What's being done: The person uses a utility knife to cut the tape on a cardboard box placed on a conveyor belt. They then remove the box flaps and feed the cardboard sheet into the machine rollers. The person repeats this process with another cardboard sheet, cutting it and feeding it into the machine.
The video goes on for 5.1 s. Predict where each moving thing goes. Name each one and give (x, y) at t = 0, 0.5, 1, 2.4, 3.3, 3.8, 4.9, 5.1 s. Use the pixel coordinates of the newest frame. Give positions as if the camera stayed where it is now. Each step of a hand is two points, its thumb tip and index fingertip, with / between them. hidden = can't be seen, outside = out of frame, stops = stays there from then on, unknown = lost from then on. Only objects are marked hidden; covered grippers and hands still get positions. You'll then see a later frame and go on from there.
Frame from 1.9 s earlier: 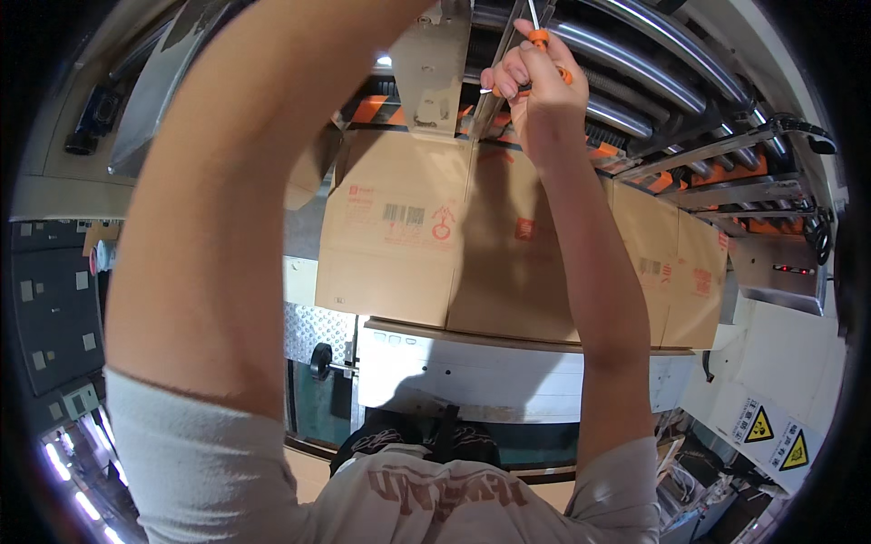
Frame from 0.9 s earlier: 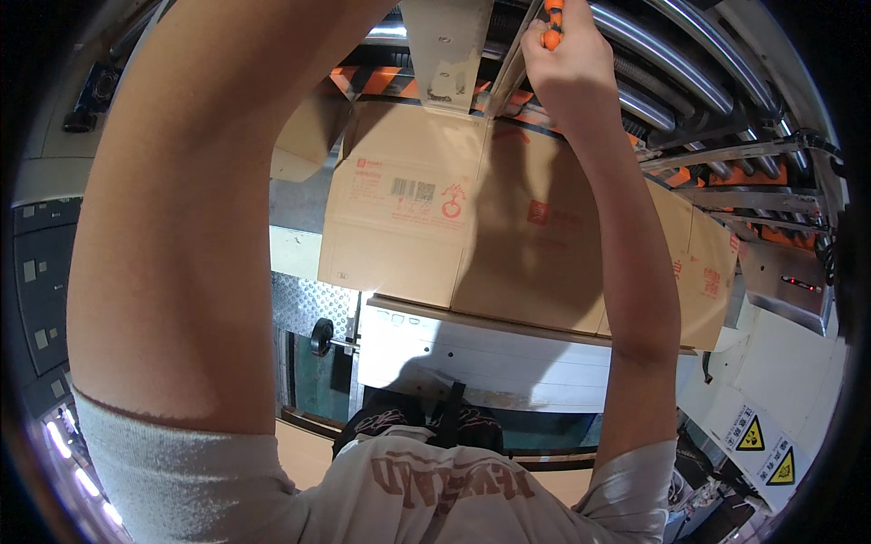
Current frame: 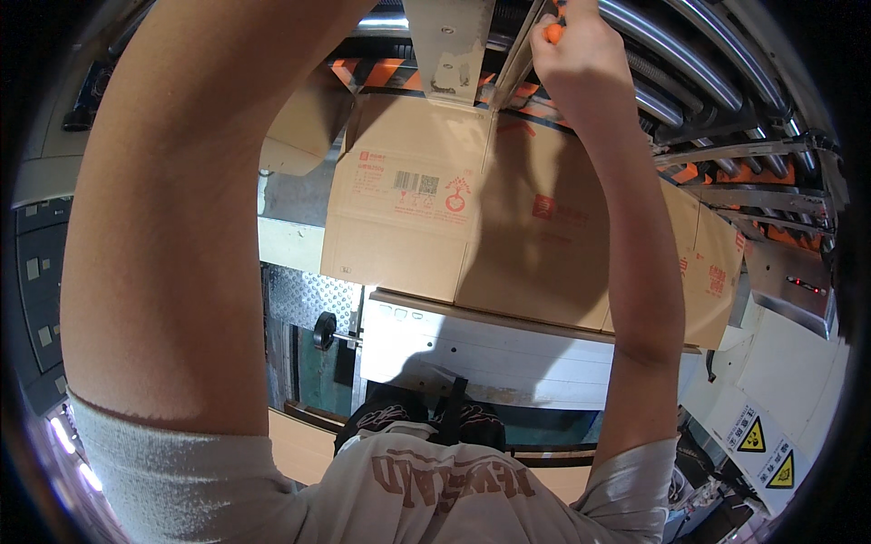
orange and black T-handle hex key: (555, 27) (594, 3) (548, 27) (471, 204) (586, 431) (601, 474) (699, 488) (702, 467)
left hand: outside outside outside (399, 288)/(396, 253) (505, 360)/(520, 332) (578, 382)/(599, 366) (588, 386)/(594, 352) (591, 381)/(588, 351)
right hand: (549, 20)/outside outside outside (466, 209)/(455, 205) (583, 436)/(581, 430) (598, 476)/(595, 475) (699, 488)/(697, 486) (703, 467)/(700, 465)

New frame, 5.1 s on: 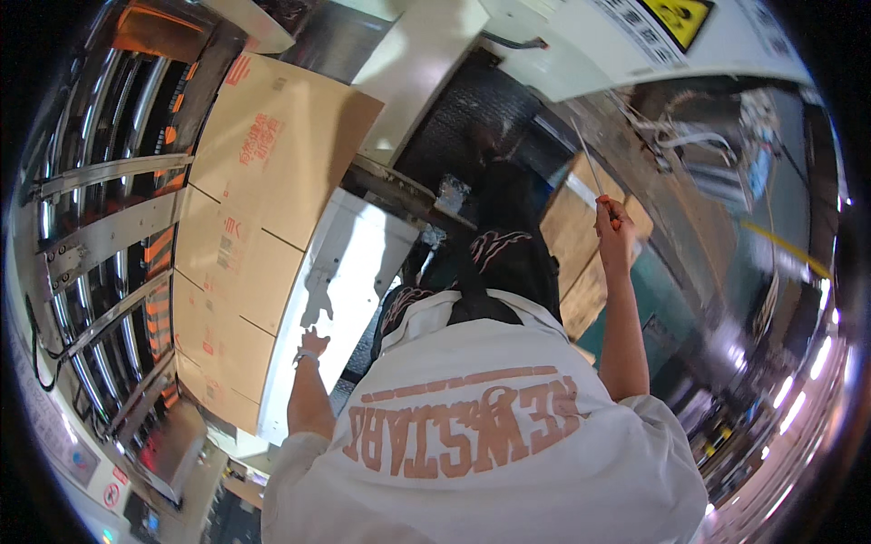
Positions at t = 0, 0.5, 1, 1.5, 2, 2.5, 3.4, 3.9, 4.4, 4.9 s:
orange and black T-handle hex key: (604, 203) (471, 50) outside outside (478, 13) (510, 172) (525, 202) (504, 188) (412, 212) (395, 191)
left hand: (332, 338)/(312, 324) (486, 181)/(470, 168) (360, 267)/(341, 264) (517, 196)/(486, 185) (455, 2)/outside (489, 167)/(486, 157) (517, 189)/(521, 170) (501, 176)/(510, 170) (411, 203)/(428, 196) (396, 177)/(420, 175)
right hand: (601, 205)/(598, 202) (484, 55)/(472, 53) outside outside (491, 28)/(465, 25) unknown

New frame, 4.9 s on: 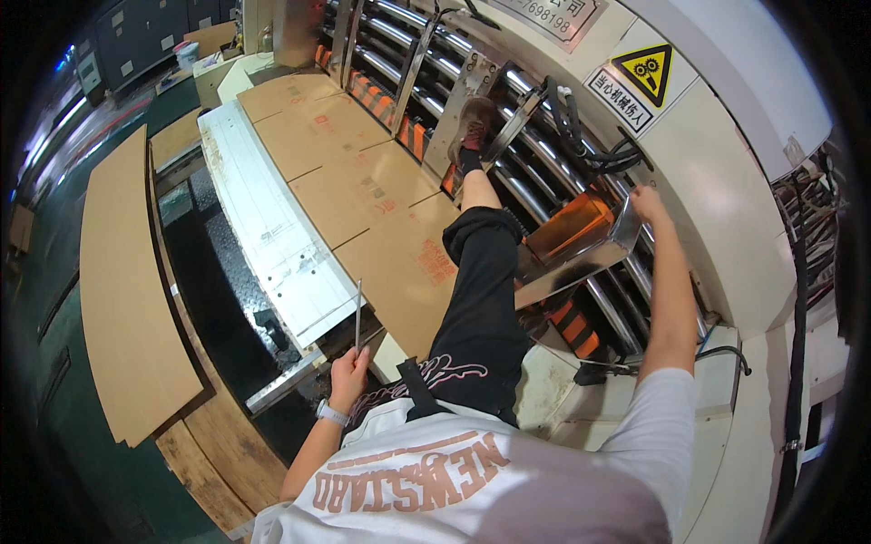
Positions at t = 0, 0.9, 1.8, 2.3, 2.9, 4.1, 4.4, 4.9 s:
orange and black T-handle hex key: (357, 345) (326, 350) (229, 452) (274, 459) (296, 428) (515, 187) (540, 144) (526, 139)
left hand: (367, 350)/(360, 369) (332, 351)/(329, 365) (235, 449)/(245, 454) (272, 459)/(294, 460) (296, 420)/(313, 424) (510, 175)/(520, 194) (525, 119)/(536, 99) (536, 128)/(566, 104)
right hand: (633, 194)/(635, 193) (624, 206)/(637, 201) (608, 211)/(610, 211) (619, 214)/(616, 214) (627, 236)/(625, 232) (510, 192)/(520, 174) (533, 140)/(539, 134) (520, 135)/(528, 131)

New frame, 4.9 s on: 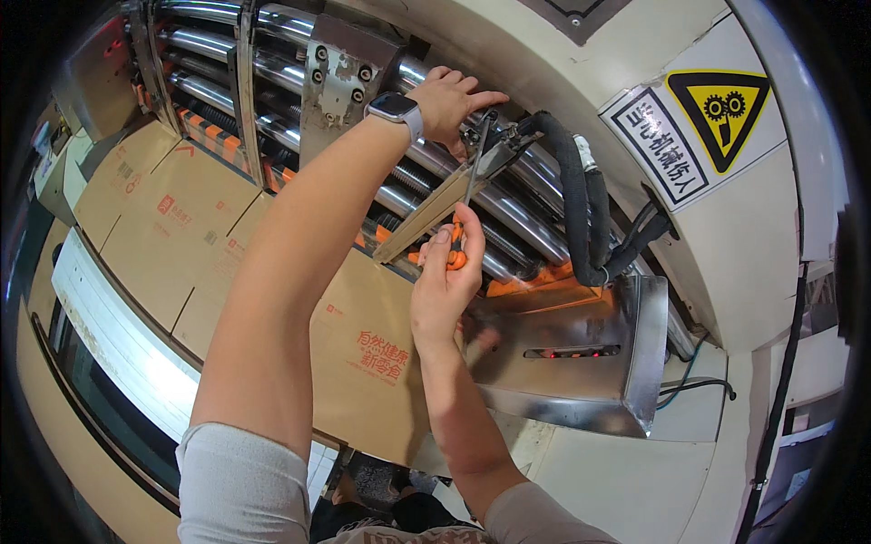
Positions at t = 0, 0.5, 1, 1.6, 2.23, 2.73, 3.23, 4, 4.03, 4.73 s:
orange and black T-handle hex key: (457, 237) (441, 229) (397, 205) (380, 192) (374, 189) (391, 175) (382, 171) (411, 171) (408, 168) (381, 150)
left hand: (453, 150)/(506, 96) (447, 134)/(493, 87) (418, 120)/(468, 73) (393, 116)/(451, 65) (390, 116)/(454, 67) (388, 112)/(455, 67) (388, 101)/(455, 62) (389, 104)/(448, 71) (387, 104)/(447, 70) (387, 102)/(438, 72)
right hand: (443, 233)/(456, 209) (424, 224)/(435, 200) (370, 200)/(387, 173) (346, 188)/(361, 162) (342, 189)/(356, 164) (402, 156)/(406, 124) (361, 187)/(371, 149) (416, 165)/(417, 141) (420, 166)/(416, 141) (399, 179)/(400, 145)

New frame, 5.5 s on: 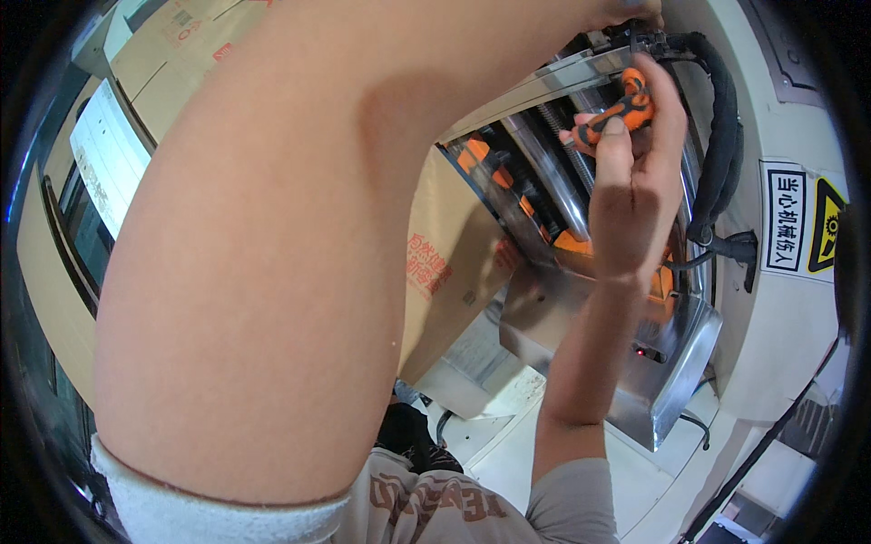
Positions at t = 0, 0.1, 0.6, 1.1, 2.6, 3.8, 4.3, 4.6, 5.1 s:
orange and black T-handle hex key: (629, 101) (611, 111) (588, 93) (586, 105) (594, 104) (593, 69) (584, 87) (595, 96) (596, 82)
left hand: (579, 19)/(647, 26) (580, 20)/(652, 26) (590, 20)/(627, 17) (579, 17)/(644, 22) (594, 23)/(631, 25) (400, 204)/(398, 197) (357, 294)/(356, 288) (339, 301)/(338, 296) (334, 297)/(332, 290)
right hand: (620, 126)/(637, 78) (607, 118)/(605, 90) (619, 115)/(602, 78) (550, 108)/(589, 99) (613, 93)/(600, 81) (572, 133)/(574, 126) (574, 110)/(567, 95) (583, 119)/(583, 96) (571, 114)/(582, 101)

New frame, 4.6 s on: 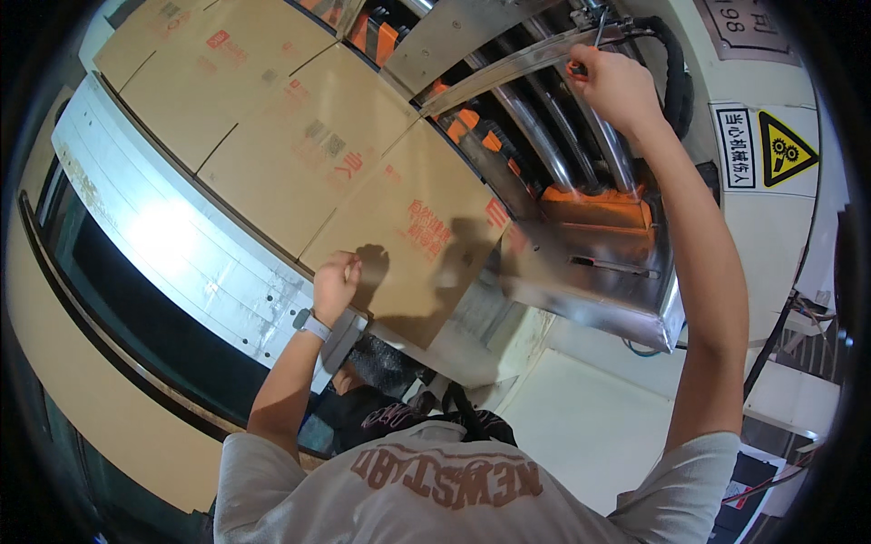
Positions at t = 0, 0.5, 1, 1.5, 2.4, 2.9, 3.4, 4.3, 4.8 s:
orange and black T-handle hex key: (585, 61) (585, 51) hidden hidden (357, 487) (309, 484) (318, 489) (304, 512) outside
left hand: (358, 264)/(356, 260) (353, 258)/(350, 253) (390, 294)/(389, 286) (415, 408)/(407, 400) (442, 448)/(442, 439) (473, 456)/(474, 448) (495, 447)/(495, 437) (421, 508)/(421, 501) (390, 513)/(396, 509)
right hand: (578, 77)/(576, 62) (569, 73)/(575, 65) (433, 162)/(431, 158) (464, 417)/(466, 416) (366, 487)/(357, 486) (314, 484)/(308, 480) (323, 489)/(319, 486) (310, 508)/(307, 511) outside

